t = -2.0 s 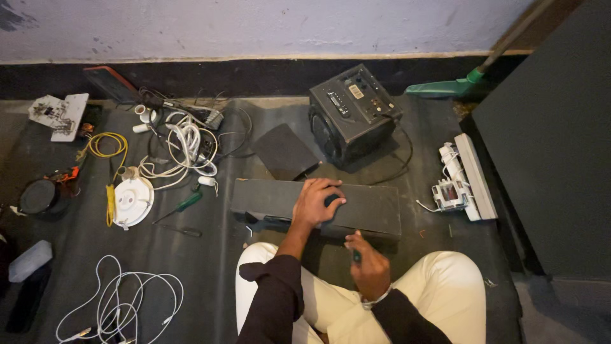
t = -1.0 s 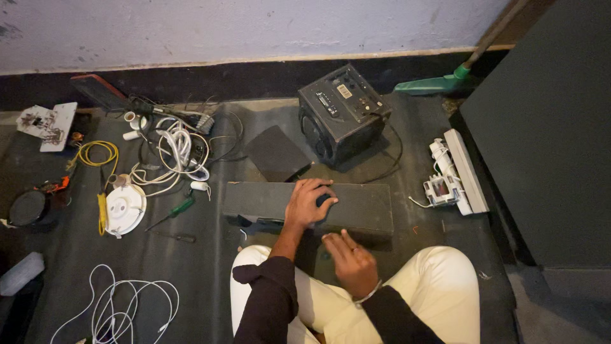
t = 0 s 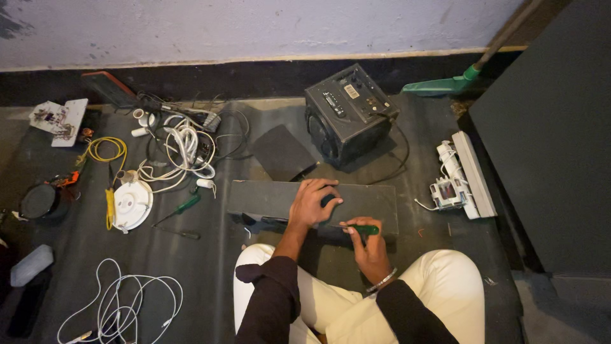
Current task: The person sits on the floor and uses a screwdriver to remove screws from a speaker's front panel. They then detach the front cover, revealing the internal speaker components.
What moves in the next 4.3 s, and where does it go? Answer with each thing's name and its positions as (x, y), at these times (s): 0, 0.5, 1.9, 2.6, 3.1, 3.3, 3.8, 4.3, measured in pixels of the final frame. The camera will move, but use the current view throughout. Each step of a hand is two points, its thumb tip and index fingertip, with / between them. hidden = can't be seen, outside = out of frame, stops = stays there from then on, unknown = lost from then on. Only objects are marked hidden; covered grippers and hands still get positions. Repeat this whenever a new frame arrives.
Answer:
green-handled screwdriver: (358, 229) (347, 223) (342, 213) (343, 233) (327, 242) (328, 251) (323, 258) (337, 228)
right hand: (351, 230)/(357, 225) (341, 223)/(346, 218) (336, 217)/(340, 210) (336, 232)/(342, 226) (338, 248)/(327, 233) (334, 250)/(326, 238) (328, 254)/(323, 248) (333, 235)/(335, 227)

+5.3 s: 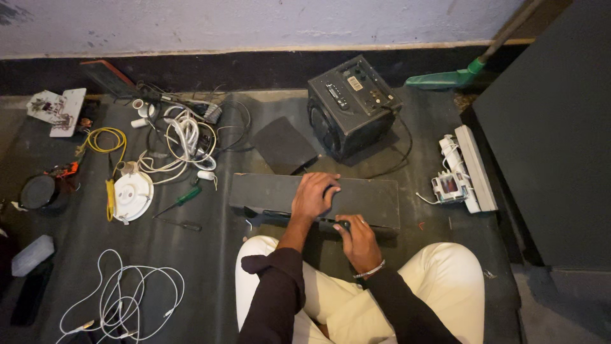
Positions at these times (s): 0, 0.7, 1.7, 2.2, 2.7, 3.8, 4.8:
green-handled screwdriver: (339, 224) (337, 229) (405, 218) (390, 230) (390, 223) (385, 201) (383, 221)
left hand: (336, 189)/(335, 185) (337, 188)/(335, 186) (338, 188)/(336, 185) (338, 188)/(336, 185) (348, 198)/(338, 182) (346, 195)/(338, 177) (355, 212)/(344, 183)
right hand: (339, 226)/(340, 220) (335, 233)/(336, 224) (398, 219)/(399, 212) (383, 231)/(389, 225) (381, 222)/(388, 218) (376, 207)/(382, 203) (377, 222)/(384, 215)

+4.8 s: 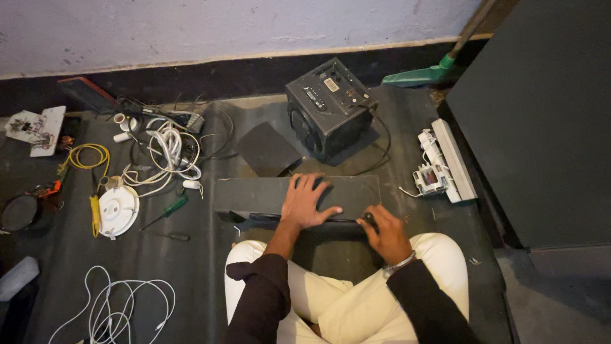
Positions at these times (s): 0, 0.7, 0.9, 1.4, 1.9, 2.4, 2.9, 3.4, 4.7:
green-handled screwdriver: (367, 218) (370, 216) (370, 221) (371, 227) (372, 231) (370, 233) (367, 260) (412, 229) (390, 235)
left hand: (340, 211)/(327, 184) (342, 220)/(340, 187) stops
right hand: (361, 220)/(367, 212) (361, 216)/(367, 213) (362, 221)/(367, 218) (362, 227)/(368, 221) (361, 229)/(367, 224) (361, 233)/(365, 225) (365, 261)/(360, 246) (401, 222)/(413, 220) (382, 235)/(387, 229)

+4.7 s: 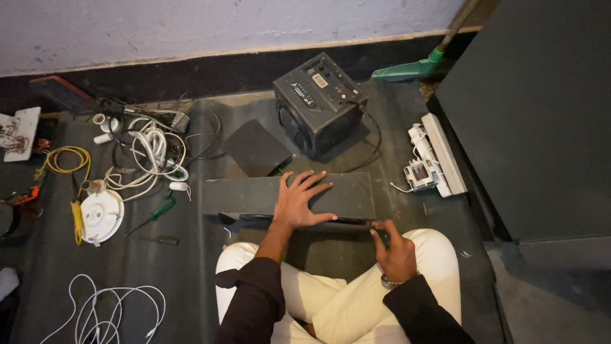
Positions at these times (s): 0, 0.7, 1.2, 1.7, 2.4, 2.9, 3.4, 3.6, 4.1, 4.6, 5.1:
green-handled screwdriver: (381, 232) (362, 229) (327, 216) (316, 220) (314, 231) (332, 217) (389, 219) (384, 219) (382, 221) (385, 217) (383, 213)
left hand: (334, 221)/(329, 186) (309, 182)/(314, 177) (308, 185)/(314, 180) (310, 190)/(315, 181) (324, 205)/(321, 189) (323, 203)/(319, 188) (291, 210)/(296, 204) (302, 234)/(287, 220) (316, 231)/(293, 222) (300, 211)/(288, 212) (303, 215)/(284, 202)
right hand: (373, 232)/(378, 225) (353, 232)/(359, 223) (321, 220)/(324, 212) (315, 222)/(316, 212) (315, 232)/(308, 223) (328, 217)/(331, 211) (382, 211)/(384, 205) (377, 211)/(376, 209) (378, 214)/(374, 214) (377, 215)/(375, 217) (379, 206)/(375, 215)

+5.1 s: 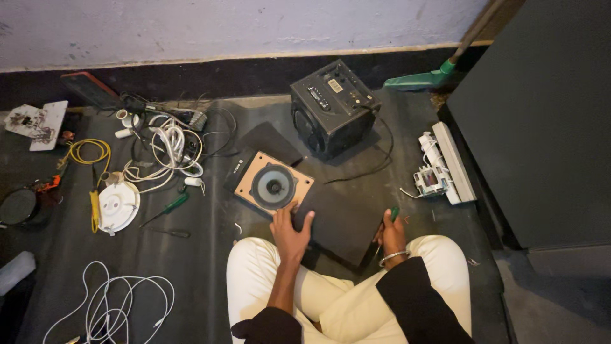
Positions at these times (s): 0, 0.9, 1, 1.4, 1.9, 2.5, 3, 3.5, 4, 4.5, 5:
long black speaker cabinet with wooden front: (307, 207) (308, 200) (308, 200) (307, 194) stops
green-handled screwdriver: (392, 218) (393, 207) (393, 207) (395, 209) (420, 207) (409, 209) (400, 206) (396, 216) stops
left hand: (314, 215)/(296, 201) (339, 243)/(302, 197) (339, 240)/(301, 198) (336, 232)/(298, 197) (329, 226)/(300, 196) (329, 227)/(300, 198) (326, 226)/(307, 196) stops
right hand: (389, 210)/(384, 220) (388, 206)/(383, 201) (390, 205)/(383, 200) (394, 205)/(388, 200) (422, 202)/(421, 200) (407, 204)/(407, 207) (392, 204)/(395, 204) (388, 213)/(387, 215) stops

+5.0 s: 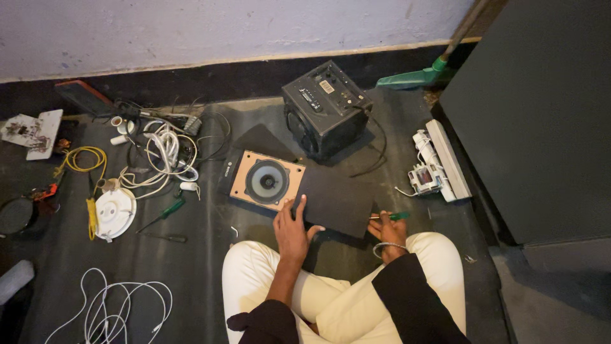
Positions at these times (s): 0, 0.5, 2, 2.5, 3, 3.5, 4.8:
left hand: (322, 228)/(301, 196) (326, 228)/(301, 196) (288, 205)/(300, 172) (288, 198)/(300, 171) stops
right hand: (382, 213)/(383, 213) (382, 214)/(387, 211) (373, 225)/(374, 224) (379, 227)/(379, 223) stops

